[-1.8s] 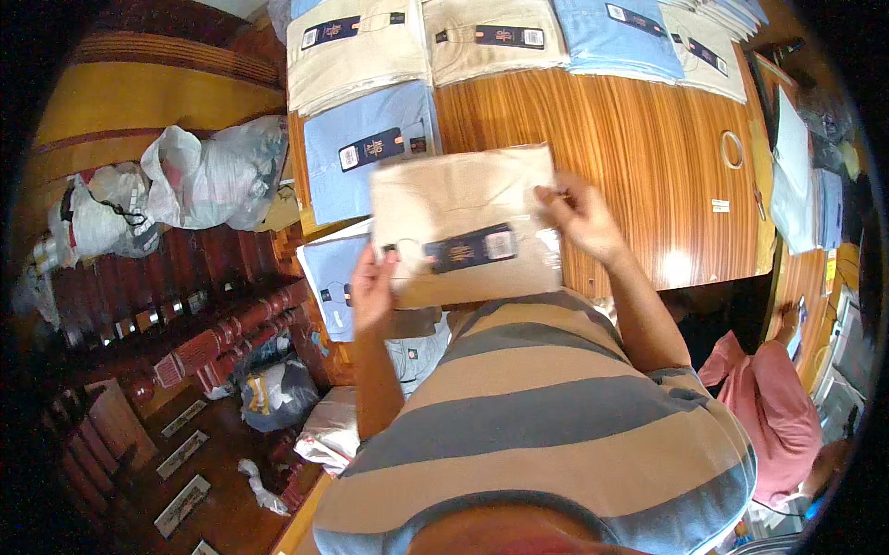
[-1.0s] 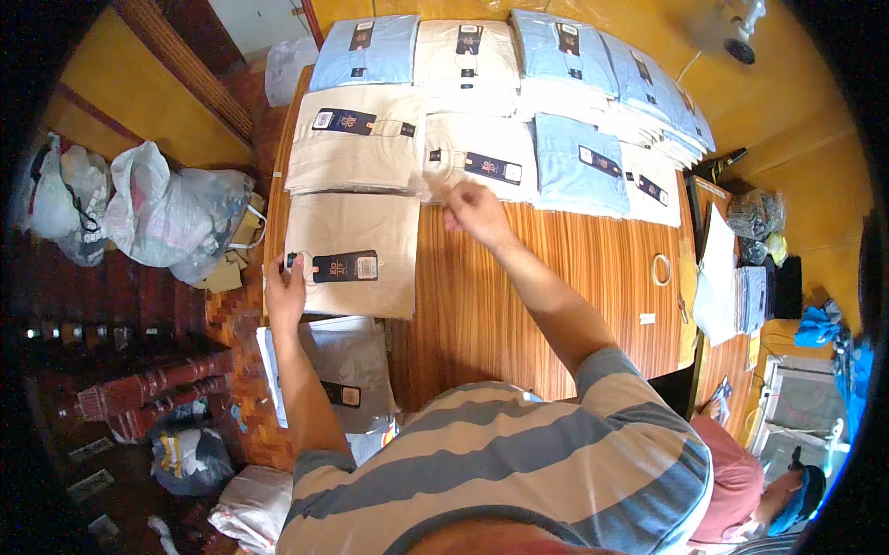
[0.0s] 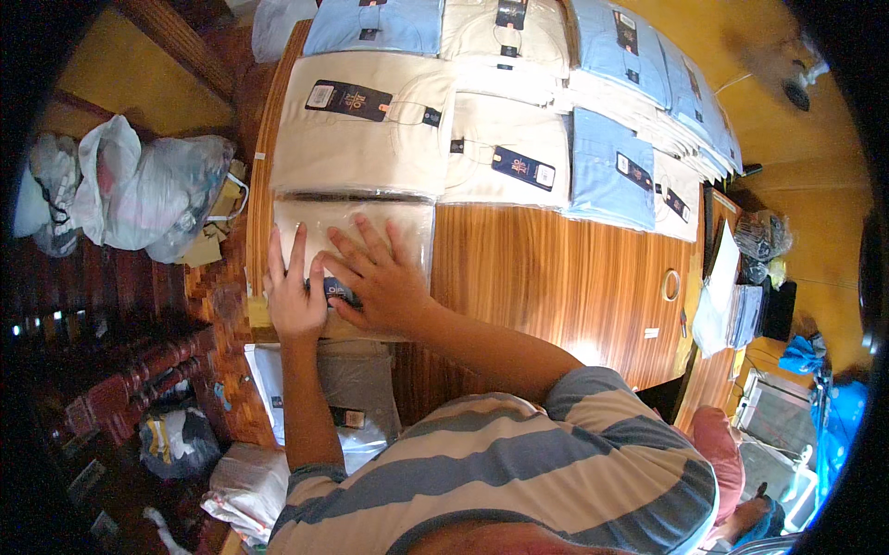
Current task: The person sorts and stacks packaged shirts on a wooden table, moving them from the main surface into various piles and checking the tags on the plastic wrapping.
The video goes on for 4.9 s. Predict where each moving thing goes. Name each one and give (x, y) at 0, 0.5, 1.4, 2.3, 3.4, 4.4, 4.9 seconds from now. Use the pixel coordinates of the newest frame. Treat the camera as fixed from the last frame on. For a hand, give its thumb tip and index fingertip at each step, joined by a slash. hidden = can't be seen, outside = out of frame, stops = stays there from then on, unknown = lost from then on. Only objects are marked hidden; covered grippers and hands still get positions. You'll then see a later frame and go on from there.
cream packaged shirt: (506, 28) (506, 28) (506, 28) outside (355, 260) (351, 281) (351, 281)
light blue packaged shirt: (620, 46) (620, 46) (620, 46) (620, 46) (620, 46) (610, 43) (459, 278)
left hand: (316, 261)/(302, 228) (315, 263)/(302, 228) (315, 259)/(304, 226) (389, 324)/(381, 280) (289, 236)/(265, 220) (309, 376)/(296, 340) (320, 302)/(358, 271)
right hand: (335, 303)/(329, 257) (335, 302)/(327, 256) (345, 287)/(338, 242) outside (420, 227)/(437, 229) (653, 47)/(641, 47) (586, 231)/(562, 219)

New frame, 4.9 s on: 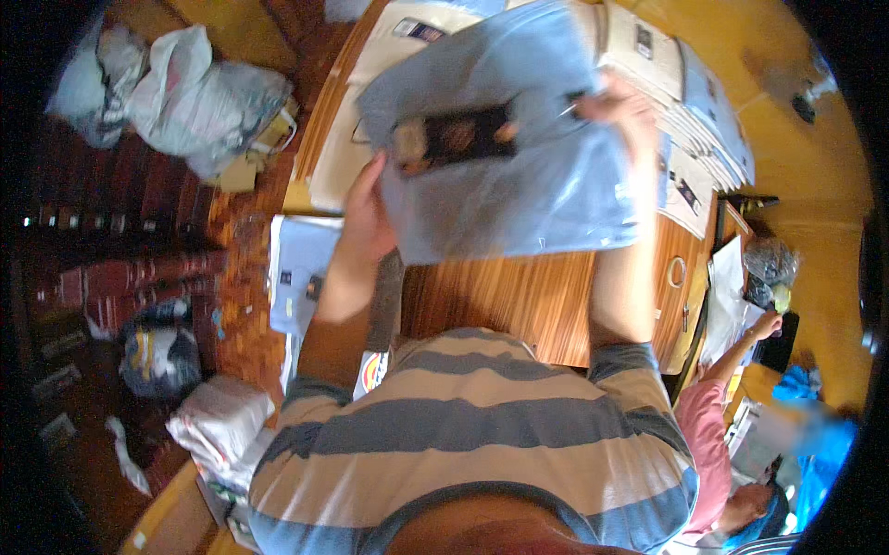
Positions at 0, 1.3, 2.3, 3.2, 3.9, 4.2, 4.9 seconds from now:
light blue packaged shirt: (497, 139) (402, 142) stops
light blue packaged shirt: (703, 94) (703, 94) (672, 330) (610, 290) (602, 288) (605, 287) (638, 155)
left hand: (376, 152)/(412, 143) (332, 170)/(305, 139) (633, 318)/(654, 252) (573, 306)/(554, 281) (568, 319)/(552, 276) (580, 307)/(558, 272) (600, 156)/(590, 123)
right hand: (592, 96)/(577, 93) (713, 148)/(707, 146) (681, 327)/(675, 319) (649, 294)/(646, 291) (635, 291)/(637, 282) (637, 289)/(639, 274) (675, 161)/(682, 155)

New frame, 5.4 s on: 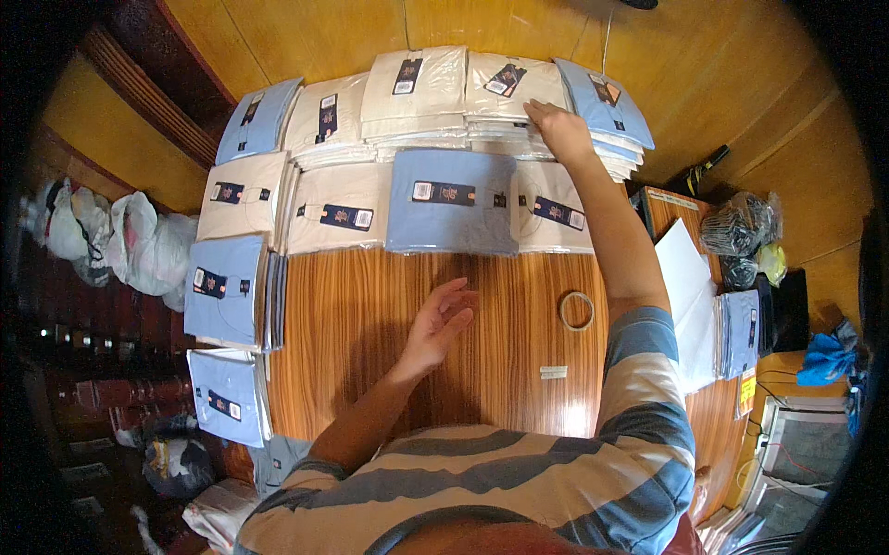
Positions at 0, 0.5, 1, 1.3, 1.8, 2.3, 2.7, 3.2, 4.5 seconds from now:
cream packaged shirt: (511, 86) (491, 311) (407, 351) (347, 398) (280, 408) (308, 404) (225, 278) (244, 184) (244, 188)
cream packaged shirt: (414, 86) (414, 86) (414, 86) (414, 86) (414, 86) (414, 86) (414, 86) (414, 86) (394, 90)
left hand: (466, 313)/(463, 280) (420, 296)/(484, 299) (343, 373)/(382, 362) (316, 416)/(354, 408) (293, 475)/(348, 463) (302, 460)/(336, 453) (203, 313)/(215, 255) (215, 204)/(213, 195) (242, 332)/(249, 281)
right hand: (538, 121)/(529, 104) (575, 304)/(569, 296) (519, 366)/(507, 348) (380, 419)/(348, 389) (342, 473)/(342, 443) (377, 466)/(364, 441) (237, 344)/(253, 313) (263, 171)/(293, 166) (394, 79)/(391, 93)

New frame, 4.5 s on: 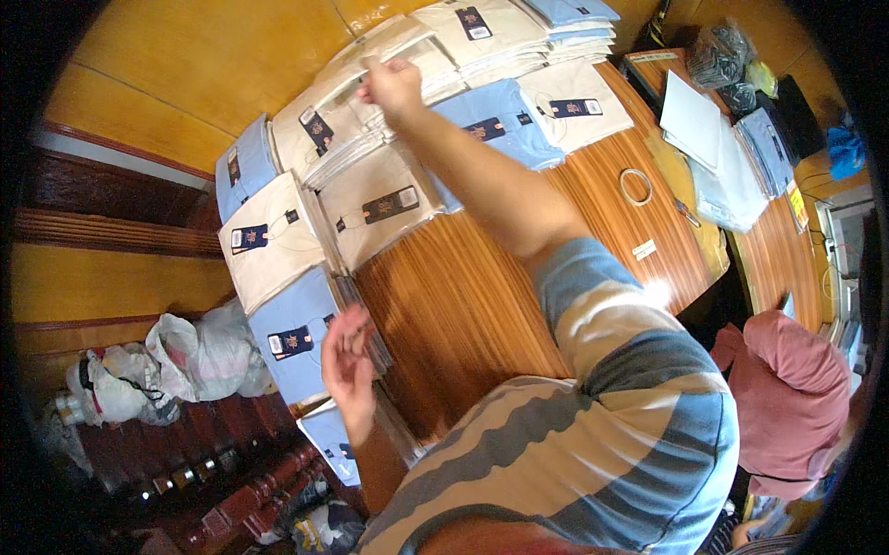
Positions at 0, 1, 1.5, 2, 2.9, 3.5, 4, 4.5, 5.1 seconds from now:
cream packaged shirt: (368, 69) (517, 267) (483, 253) (485, 138) (471, 133) stops
light blue packaged shirt with orange tag: (569, 10) (569, 10) (569, 10) (569, 10) (569, 10) (601, 24) (634, 270) (443, 333) (308, 338)
left hand: (362, 364)/(336, 314) (542, 324)/(518, 282) (479, 304)/(465, 290) (443, 197)/(415, 187) (486, 196)/(455, 141) (603, 258)/(578, 232) (564, 292)/(585, 285) (410, 369)/(371, 347) (272, 353)/(269, 340)
right hand: (365, 59)/(368, 72) (565, 265)/(574, 261) (559, 266)/(553, 252) (519, 118)/(524, 97) (589, 32)/(587, 34) (642, 2)/(630, 3) (675, 206)/(661, 195) (521, 261)/(519, 259) (341, 306)/(350, 269)

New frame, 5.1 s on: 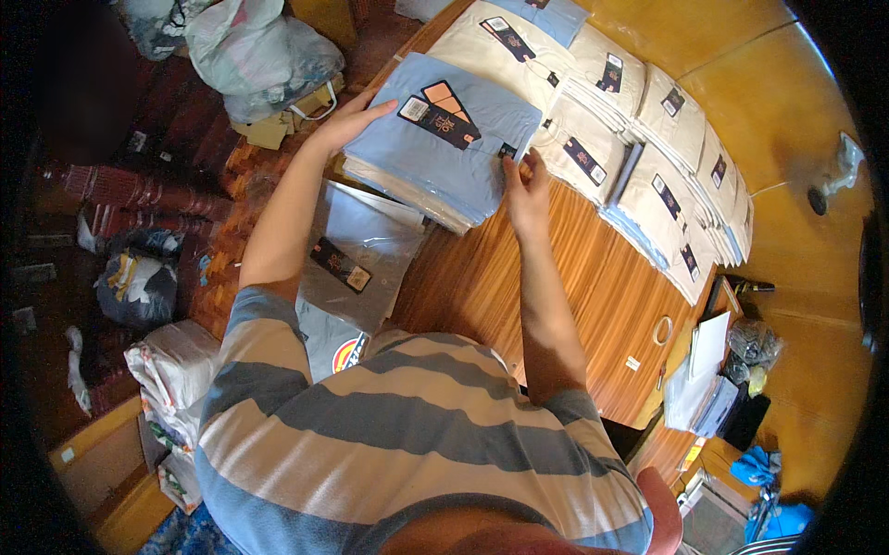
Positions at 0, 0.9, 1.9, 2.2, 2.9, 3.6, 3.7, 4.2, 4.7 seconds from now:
light blue packaged shirt: (545, 14) (545, 14) (545, 14) (545, 14) (545, 14) (545, 14) (545, 14) (538, 4) (660, 85)
left hand: (396, 102)/(383, 92) (370, 113)/(385, 123) (363, 111)/(379, 118) (359, 113)/(377, 121) (357, 103)/(376, 96) (420, 54)/(414, 45) (403, 58)/(402, 41) (319, 163)/(320, 119) (480, 297)/(507, 234)
right hand: (505, 160)/(529, 151) (401, 143)/(422, 98) (394, 145)/(418, 100) (395, 146)/(417, 101) (443, 114)/(471, 74) (576, 60)/(597, 71) (568, 38)/(579, 52) (574, 4)/(582, 12) (744, 69)/(756, 72)

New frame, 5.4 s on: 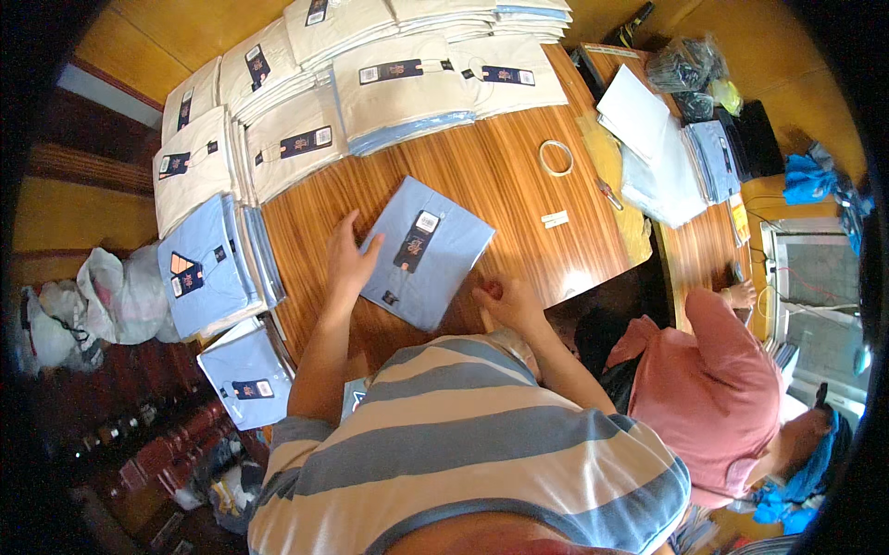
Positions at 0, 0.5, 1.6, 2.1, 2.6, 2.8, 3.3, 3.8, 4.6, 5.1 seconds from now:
light blue packaged shirt: (422, 251) (418, 251) (608, 34) (511, 67) stops
cream packaged shirt: (338, 21) (338, 21) (338, 21) (338, 21) (338, 21) (338, 21) (339, 11) (373, 65) (424, 261) (389, 334)
left hand: (377, 233)/(350, 209) (383, 291)/(376, 283) (434, 253)/(418, 214) (417, 255)/(399, 227) (368, 136)/(354, 124) (319, 51)/(306, 62) (309, 38)/(312, 43) (328, 94)/(324, 74) (390, 317)/(363, 297) (363, 379)/(353, 351)
right hand: (477, 293)/(487, 281) (462, 233)/(472, 214) (619, 67)/(630, 64) (554, 74)/(560, 82) (574, 98)/(588, 96) (573, 134)/(576, 124) (576, 176)/(574, 171) (560, 177)/(526, 175) (484, 246)/(480, 228) (403, 347)/(368, 336)

